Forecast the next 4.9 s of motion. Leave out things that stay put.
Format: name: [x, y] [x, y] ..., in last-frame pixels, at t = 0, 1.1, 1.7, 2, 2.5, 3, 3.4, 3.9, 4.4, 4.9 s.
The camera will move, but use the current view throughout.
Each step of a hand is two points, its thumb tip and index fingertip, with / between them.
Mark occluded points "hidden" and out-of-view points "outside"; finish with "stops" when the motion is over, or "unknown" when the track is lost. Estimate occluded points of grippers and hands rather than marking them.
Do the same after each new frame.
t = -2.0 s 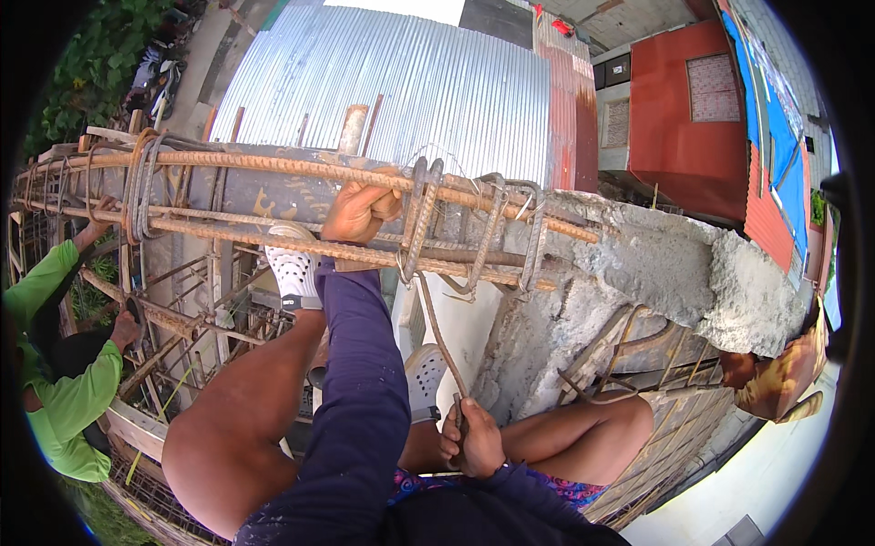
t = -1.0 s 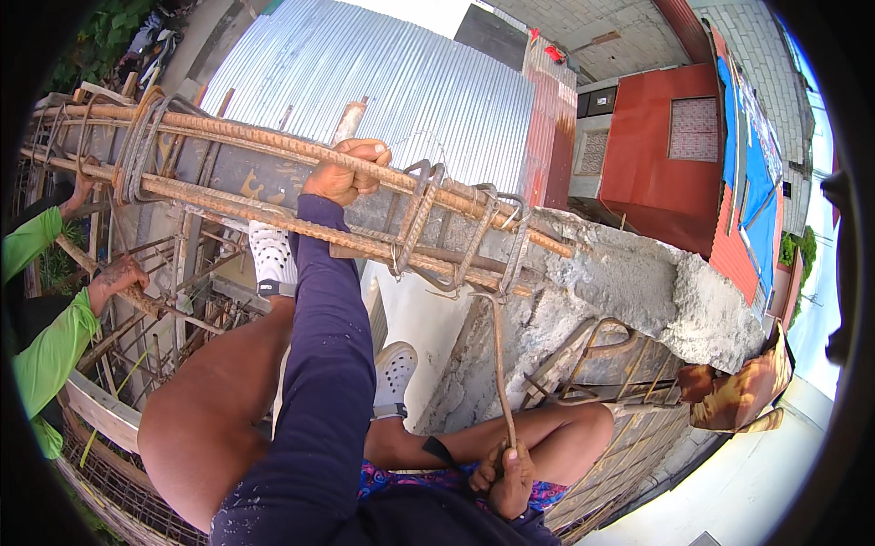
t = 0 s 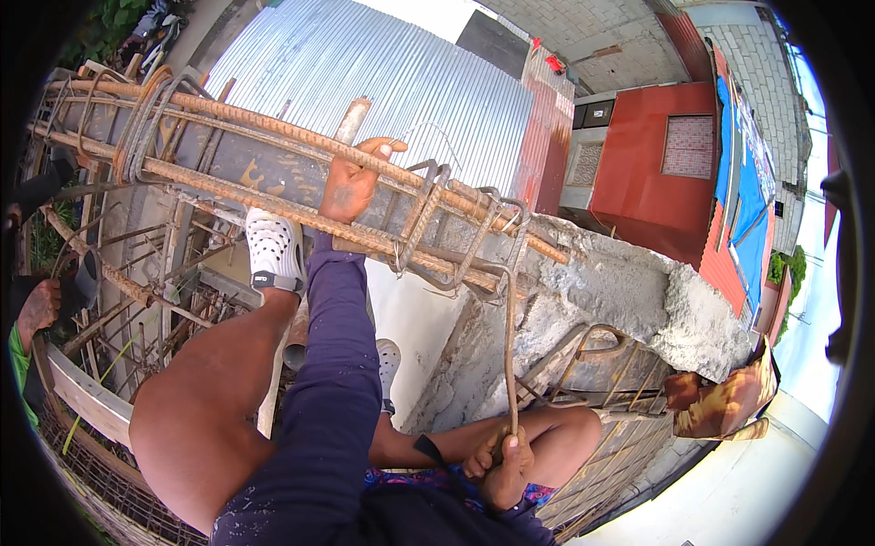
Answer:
hooked rebar tying tool: [511, 379] [510, 407] [375, 381] [397, 373] [411, 357] [350, 328] [348, 296] stops
left hand: [389, 147]/[401, 150] [334, 257]/[341, 252] [370, 123]/[365, 122] [389, 154]/[383, 156] [392, 138]/[387, 142] [399, 137]/[394, 140] [396, 137]/[385, 142] [396, 127]/[384, 132] [411, 132]/[399, 136] [408, 118]/[398, 123]
right hand: [518, 434]/[496, 439] [508, 452]/[490, 458] [383, 396]/[375, 416] [401, 394]/[390, 414] [410, 377]/[393, 399] [348, 335]/[330, 373] [338, 308]/[308, 343] [340, 316]/[305, 340] [343, 324]/[316, 348] [344, 321]/[321, 349]

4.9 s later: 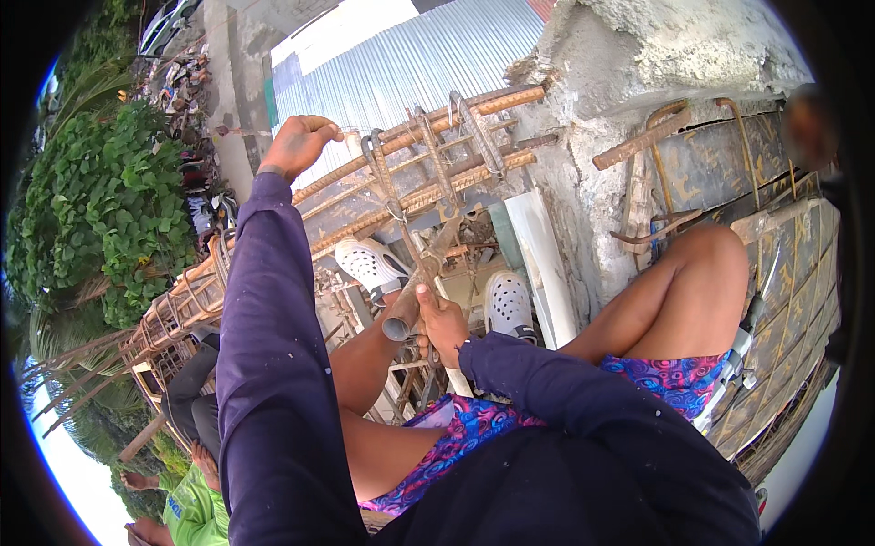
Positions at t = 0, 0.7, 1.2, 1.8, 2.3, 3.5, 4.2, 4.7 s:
hooked rebar tying tool: [417, 266] [418, 272] [481, 314] [417, 285] [387, 264] [399, 250] [409, 211] [388, 146]
left hand: [334, 133]/[339, 139] [342, 169]/[347, 180] [346, 146]/[344, 148] [363, 131]/[359, 142] [360, 132]/[355, 141] [361, 150]/[362, 162] [382, 168]/[380, 173] [399, 152]/[412, 162]
right hand: [422, 284]/[426, 316] [424, 288]/[424, 319] [497, 334]/[499, 368] [424, 311]/[411, 330] [389, 291]/[376, 313] [441, 249]/[456, 283] [430, 211]/[419, 226] [400, 100]/[397, 104]

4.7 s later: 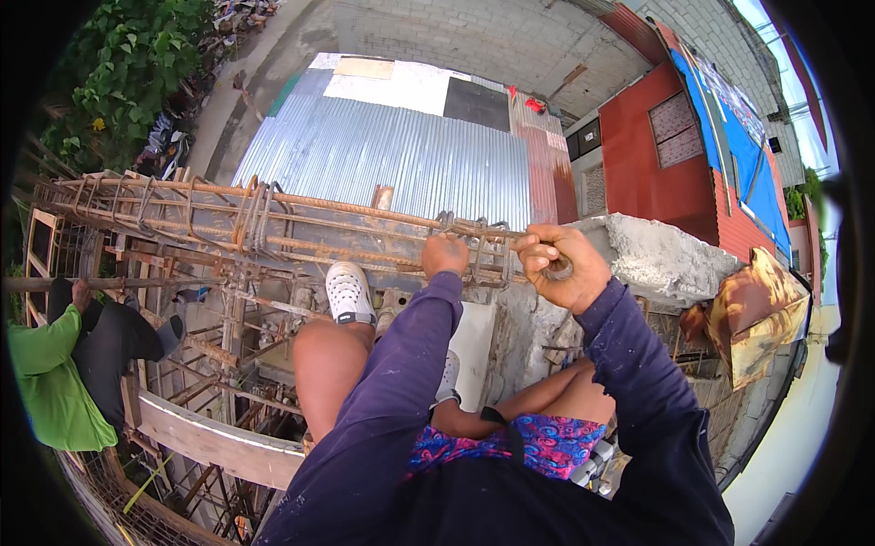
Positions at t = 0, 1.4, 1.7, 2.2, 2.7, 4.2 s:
hooked rebar tying tool: [517, 240] [519, 204] [477, 205] [464, 280] [537, 231] [459, 311]
left hand: [451, 233]/[448, 243] [531, 264]/[545, 271] [562, 301]/[571, 313] [468, 278]/[485, 291] [522, 305]/[527, 314] [524, 420]/[522, 408]
right hand: [535, 227]/[540, 230] [543, 218]/[562, 214] [516, 205]/[513, 199] [494, 342]/[494, 316] [564, 242]/[567, 238] [460, 336]/[467, 342]

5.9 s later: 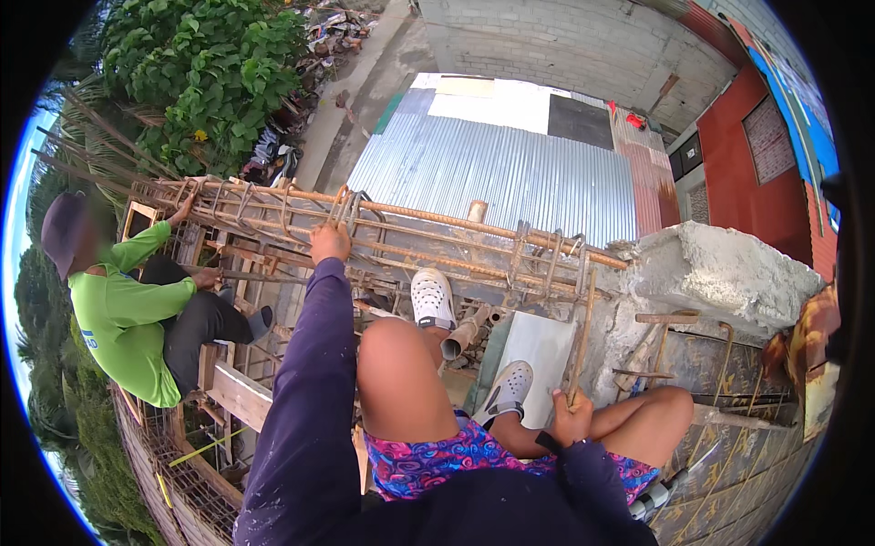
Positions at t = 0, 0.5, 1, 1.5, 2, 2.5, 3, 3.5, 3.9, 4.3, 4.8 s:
hooked rebar tying tool: [581, 348] [530, 346] [516, 350] [509, 346] [496, 349] [498, 349] [451, 317] [440, 280] [465, 287] [484, 319] [529, 366]
rectangular steel stirrup: [355, 214] [370, 210] [355, 203] [378, 204] [395, 212] [394, 211] [389, 211] [394, 210] [438, 217] stops
left hand: [345, 227]/[337, 227] [364, 229]/[359, 223] [373, 204]/[362, 215] [376, 205]/[364, 217] [397, 209]/[389, 222] [393, 213]/[383, 218] [390, 209]/[380, 210] [392, 211]/[390, 216] [435, 217]/[430, 223] [433, 213]/[425, 221] [432, 212]/[424, 220]
right hand: [552, 389]/[554, 398] [522, 394]/[529, 400] [513, 396]/[521, 401] [505, 393]/[513, 398] [500, 398]/[509, 403] [499, 398]/[510, 402] [470, 348]/[484, 344] [443, 285]/[448, 284] [466, 297]/[474, 297] [496, 345]/[503, 344] [543, 405]/[542, 399]

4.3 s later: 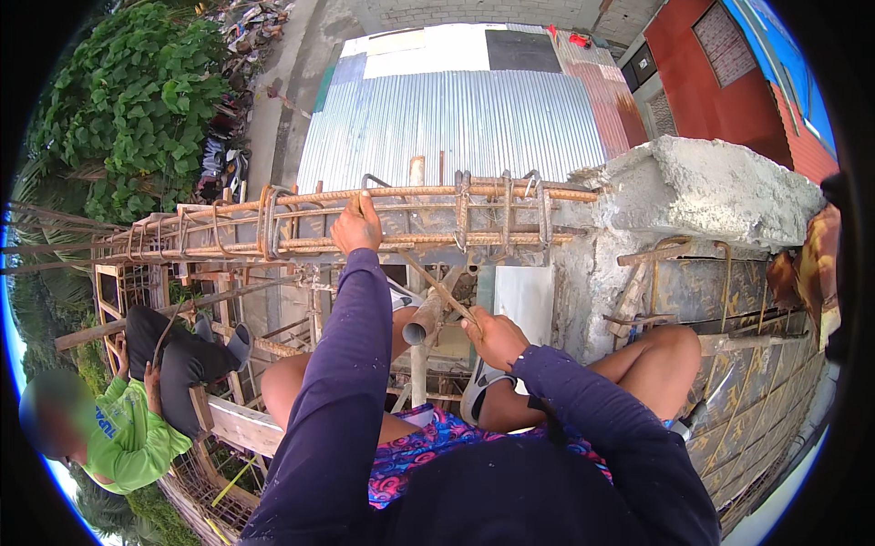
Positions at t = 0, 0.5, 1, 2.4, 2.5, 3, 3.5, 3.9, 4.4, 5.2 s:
hooked rebar tying tool: [446, 296] [506, 339] [501, 340] [489, 336] [493, 340] [555, 320] [546, 313] [631, 291] [669, 317] [715, 277]
rectangular steel stirrup: [366, 195] [365, 194] [363, 190] [381, 193] [381, 195] [375, 206] [377, 231] stops
left hand: [363, 193]/[359, 203] [363, 191]/[359, 200] [363, 186]/[356, 200] [377, 190]/[364, 198] [376, 191]/[363, 199] [372, 206]/[364, 207] [424, 323]/[402, 322] [453, 344]/[446, 323] [567, 363]/[575, 332] [658, 408]/[657, 370]
right hand: [465, 323]/[475, 318] [530, 380]/[530, 372] [520, 376]/[525, 374] [513, 374]/[514, 367] [514, 375]/[515, 367] [555, 386]/[569, 395] [546, 366]/[557, 374] [600, 343]/[593, 351] [610, 391]/[603, 390] [682, 365]/[688, 337]

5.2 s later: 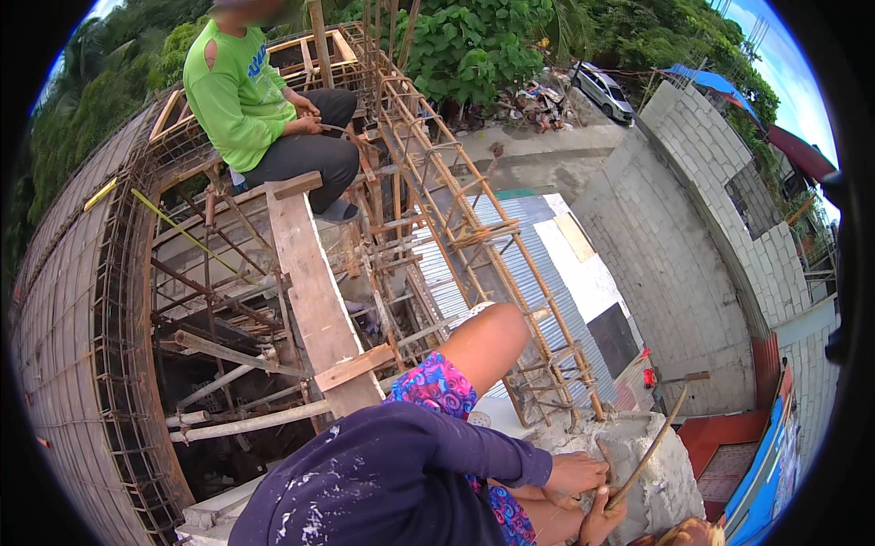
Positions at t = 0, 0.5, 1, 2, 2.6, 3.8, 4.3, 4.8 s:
hooked rebar tying tool: [647, 457] [667, 461] [676, 495] [663, 450] [674, 454] [666, 443] [598, 435] [531, 451]
left hand: [573, 504]/[589, 482] [597, 504]/[633, 485] [626, 468]/[613, 503] [629, 500]/[622, 494] [606, 481]/[596, 486] [578, 484]/[579, 481] [534, 311]/[529, 320] [529, 303]/[520, 297]
right hand: [603, 488]/[605, 487] [624, 485]/[620, 489] [647, 489]/[633, 495] [637, 502]/[626, 494] [634, 475]/[619, 483] [621, 475]/[615, 488] [572, 456]/[565, 459] [512, 475]/[506, 479]

